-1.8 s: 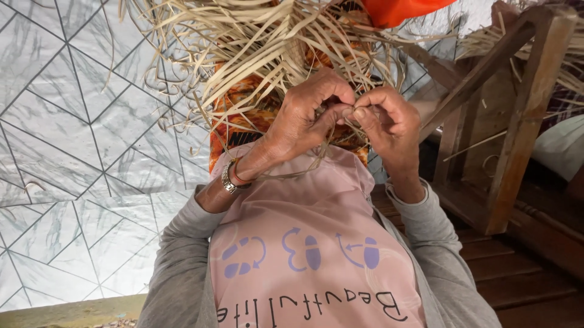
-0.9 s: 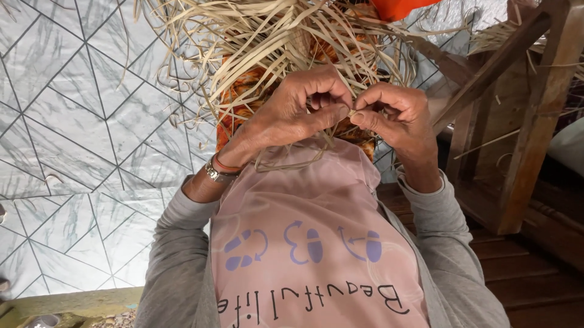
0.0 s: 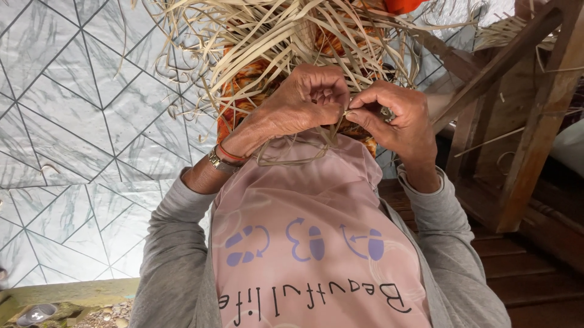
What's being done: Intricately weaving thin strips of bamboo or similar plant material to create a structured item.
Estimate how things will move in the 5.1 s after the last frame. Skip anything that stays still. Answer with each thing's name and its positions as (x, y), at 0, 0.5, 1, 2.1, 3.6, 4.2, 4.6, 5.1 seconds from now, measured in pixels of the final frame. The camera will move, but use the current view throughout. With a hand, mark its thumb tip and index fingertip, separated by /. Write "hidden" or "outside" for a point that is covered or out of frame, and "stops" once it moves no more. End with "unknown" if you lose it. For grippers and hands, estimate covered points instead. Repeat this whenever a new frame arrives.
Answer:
partly woven bundle of dried palm strips: (299, 38) (269, 44) (197, 66) (303, 30) (284, 37) (265, 55) (253, 62) (266, 58)
left hand: (341, 112)/(344, 113) (316, 105)/(322, 101) (275, 129)/(281, 119) (11, 114)/(45, 120) outside (263, 15)/(267, 28) (243, 36)/(254, 47) (268, 30)/(265, 49)
right hand: (345, 112)/(350, 107) (335, 107)/(332, 100) (297, 125)/(304, 122) outside outside (286, 25)/(281, 23) (265, 28)/(267, 28) (267, 13)/(264, 12)

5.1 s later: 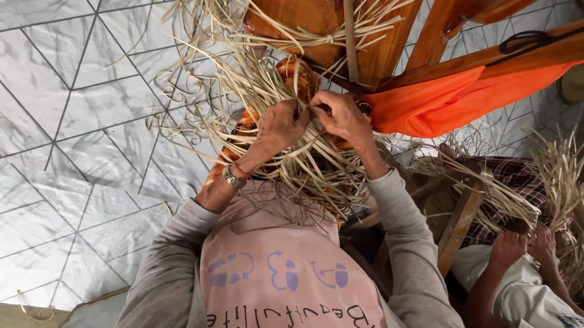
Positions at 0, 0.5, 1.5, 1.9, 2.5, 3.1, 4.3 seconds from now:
partly woven bundle of dried palm strips: (297, 132) (311, 140) (304, 134) (305, 128) (312, 125) (317, 109) (315, 123)
left hand: (306, 115)/(298, 125) (341, 132)/(341, 134) (315, 114)/(315, 117) (311, 114)/(320, 111) (322, 100)/(319, 104) (326, 107)/(323, 108) (327, 92)/(317, 109)
right hand: (312, 105)/(310, 103) (351, 138)/(350, 136) (324, 112)/(327, 111) (326, 121)/(328, 118) (336, 117)/(340, 114) (344, 94)/(342, 89) (412, 149)/(424, 142)

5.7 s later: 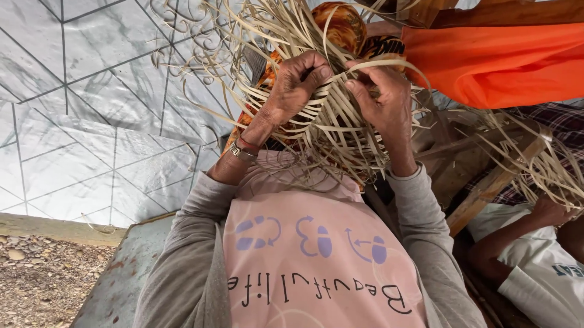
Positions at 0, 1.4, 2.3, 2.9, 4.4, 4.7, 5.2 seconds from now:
partly woven bundle of dried palm strips: (324, 98) (326, 102) (320, 97) (329, 96) (330, 105) (336, 98) (330, 95)
left hand: (328, 67)/(325, 80) (328, 71)/(325, 83) (77, 58)/(64, 52) (333, 75)/(335, 83) (341, 75)/(341, 82) (344, 79)/(343, 85) (355, 87)/(351, 94)
right hand: (348, 79)/(348, 64) (336, 73)/(340, 74) (334, 66)/(334, 63) outside/(430, 9) (353, 99)/(354, 109) (365, 97)/(358, 95) (373, 85)/(365, 88)

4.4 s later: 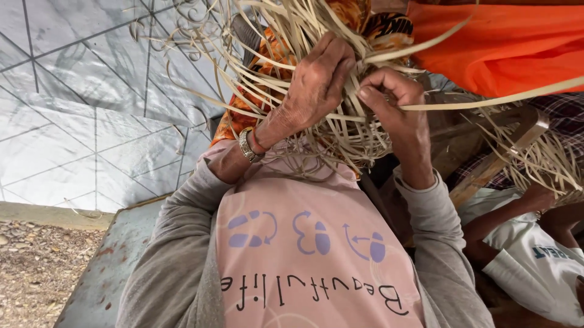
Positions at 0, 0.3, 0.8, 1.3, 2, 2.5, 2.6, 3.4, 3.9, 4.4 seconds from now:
partly woven bundle of dried palm strips: (333, 91) (340, 84) (334, 80) (339, 73) (353, 81) (373, 99) (377, 101) (394, 119) (396, 114) (394, 110)
left hand: (348, 57)/(347, 66) (351, 62)/(349, 69) (362, 72)/(356, 80) (368, 70)/(364, 83) (382, 83)/(374, 94) (402, 120)/(397, 127) (403, 131)/(394, 133) (397, 142)/(395, 148) (409, 141)/(404, 136) (417, 137)/(418, 137)
right hand: (359, 86)/(359, 96) (372, 83)/(363, 80) (383, 70)/(374, 74) outside (429, 98)/(412, 105) (428, 120)/(419, 125) (409, 125)/(403, 127) (412, 174)/(413, 169) (420, 146)/(410, 150) (406, 141)/(401, 140)

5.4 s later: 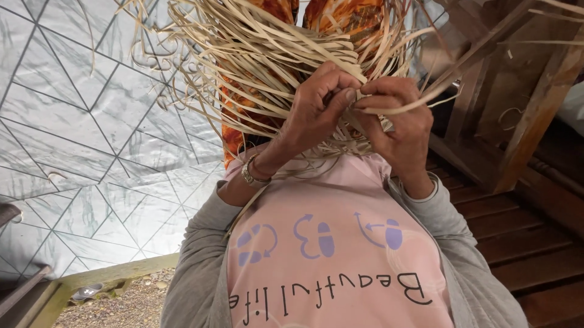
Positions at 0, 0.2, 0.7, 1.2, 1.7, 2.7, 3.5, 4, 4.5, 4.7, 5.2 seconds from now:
partly woven bundle of dried palm strips: (315, 71) (321, 69) (330, 75) (333, 82) (334, 77) (305, 48) (307, 75) (297, 82) (294, 88) (292, 103) (310, 116)
left hand: (354, 88)/(357, 94) (356, 89)/(352, 98) (366, 97)/(371, 105) (368, 115)/(369, 118) (360, 110)/(358, 116) (330, 49)/(320, 67) (295, 97)/(291, 105) (295, 96)/(290, 103) (294, 104)/(294, 111) (295, 101)/(292, 109) (298, 107)/(297, 113)
right hand: (354, 104)/(358, 106) (359, 134)/(362, 138) (376, 103)/(374, 108) (413, 100)/(406, 103) (375, 103)/(377, 92) (327, 82)/(332, 76) (509, 73)/(519, 66) (309, 108)/(313, 88) (313, 136)/(321, 131) (348, 183)/(346, 186) (245, 219)/(243, 193)

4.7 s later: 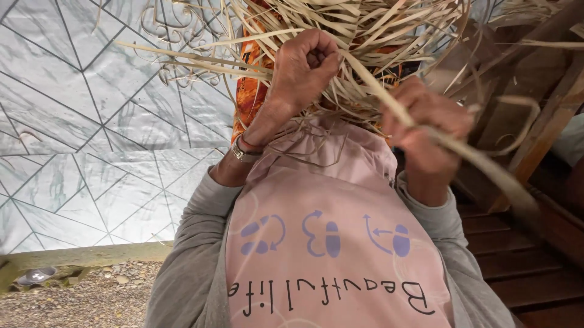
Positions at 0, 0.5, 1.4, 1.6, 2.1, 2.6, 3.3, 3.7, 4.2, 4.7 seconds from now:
partly woven bundle of dried palm strips: (342, 46) (360, 63) (374, 52) (358, 48) (334, 50) (326, 51) (326, 55) (341, 51) (354, 49) (360, 47)
left hand: (335, 56)/(332, 63) (343, 59)/(338, 67) (350, 70)/(346, 75) (343, 68)/(340, 73) (316, 71)/(331, 82) (319, 75)/(329, 82) (349, 60)/(339, 76) (358, 68)/(364, 77) (361, 69)/(355, 83) (356, 89)/(360, 96)
right hand: (401, 132)/(391, 141) (274, 163)/(273, 137) (329, 194)/(315, 177) (437, 175)/(409, 156) (361, 67)/(356, 47) (346, 57)/(339, 43) (346, 32)/(345, 40) (367, 66)/(372, 64) (372, 99)/(368, 101) (496, 40)/(452, 86)

